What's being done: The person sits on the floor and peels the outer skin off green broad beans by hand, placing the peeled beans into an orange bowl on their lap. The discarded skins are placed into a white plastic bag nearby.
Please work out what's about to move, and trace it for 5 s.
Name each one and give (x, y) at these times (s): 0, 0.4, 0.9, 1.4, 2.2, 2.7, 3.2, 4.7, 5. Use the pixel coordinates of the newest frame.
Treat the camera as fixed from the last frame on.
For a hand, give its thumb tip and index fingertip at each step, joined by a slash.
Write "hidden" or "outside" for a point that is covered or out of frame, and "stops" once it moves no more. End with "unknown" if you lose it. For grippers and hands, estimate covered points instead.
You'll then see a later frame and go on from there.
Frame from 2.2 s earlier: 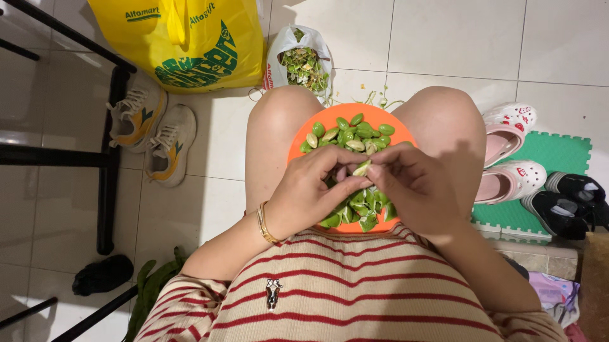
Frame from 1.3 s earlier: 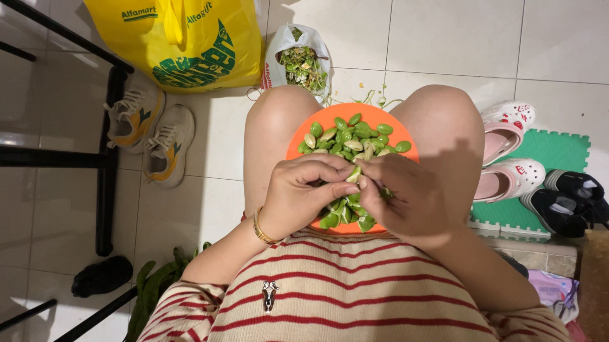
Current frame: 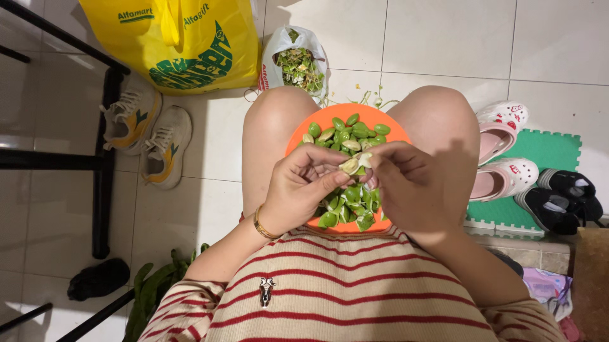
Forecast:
green broad bean: (353, 164) (352, 161) (353, 162) (354, 168) (351, 172) (348, 173) (332, 166) hidden hidden
left hand: (341, 176)/(342, 159) (344, 171)/(350, 153) (344, 170)/(341, 163) (352, 179)/(340, 171) (347, 175)/(342, 157) (345, 182)/(343, 156) (342, 173)/(334, 156) (318, 164)/(326, 155) (319, 166)/(328, 157)
right hand: (378, 160)/(371, 161) (359, 173)/(364, 150) (362, 163)/(365, 155) (362, 171)/(363, 162) (367, 182)/(372, 174) (364, 177)/(366, 172) (405, 141)/(409, 125) (376, 183)/(358, 172) (372, 184)/(369, 173)

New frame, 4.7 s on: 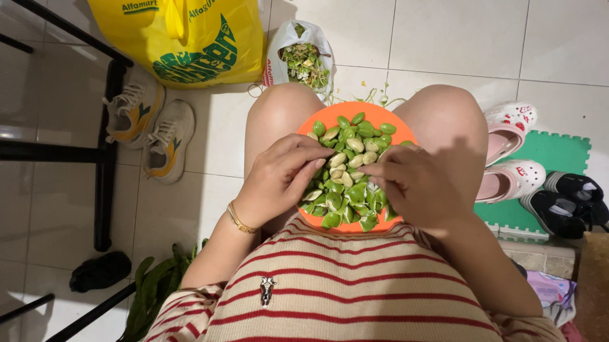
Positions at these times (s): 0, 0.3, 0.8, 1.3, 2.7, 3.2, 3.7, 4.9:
green broad bean: hidden hidden hidden (362, 173) (360, 183) (358, 185) (354, 178) (342, 151)
left hand: (320, 162)/(329, 152) (321, 164)/(330, 154) (322, 166)/(333, 156) (361, 188)/(363, 165) (354, 190)/(350, 186) (351, 184)/(342, 191) (347, 178)/(347, 173) (336, 164)/(339, 147)
right hand: (378, 181)/(360, 170) (375, 183)/(371, 171) (372, 185)/(378, 173) (382, 171)/(376, 161) (368, 184)/(375, 197) (374, 174)/(363, 193) (376, 169)/(370, 194) (409, 111)/(404, 103)

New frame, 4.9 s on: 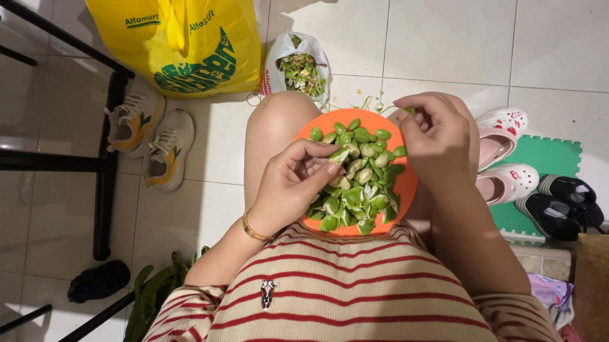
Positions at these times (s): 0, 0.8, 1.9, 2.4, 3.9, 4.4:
green broad bean: (340, 156) (347, 160) (341, 172) (341, 174) (358, 173) (360, 161)
left hand: (334, 169)/(337, 152) (337, 169)/(342, 154) (334, 182)/(334, 172) (333, 184)/(329, 177) (321, 167)/(334, 153) (330, 170)/(346, 148)
right hand: (405, 116)/(400, 108) (359, 164)/(351, 151) (351, 180)/(357, 174) (359, 176)/(356, 174) (373, 171)/(377, 178) (368, 178)/(379, 166)

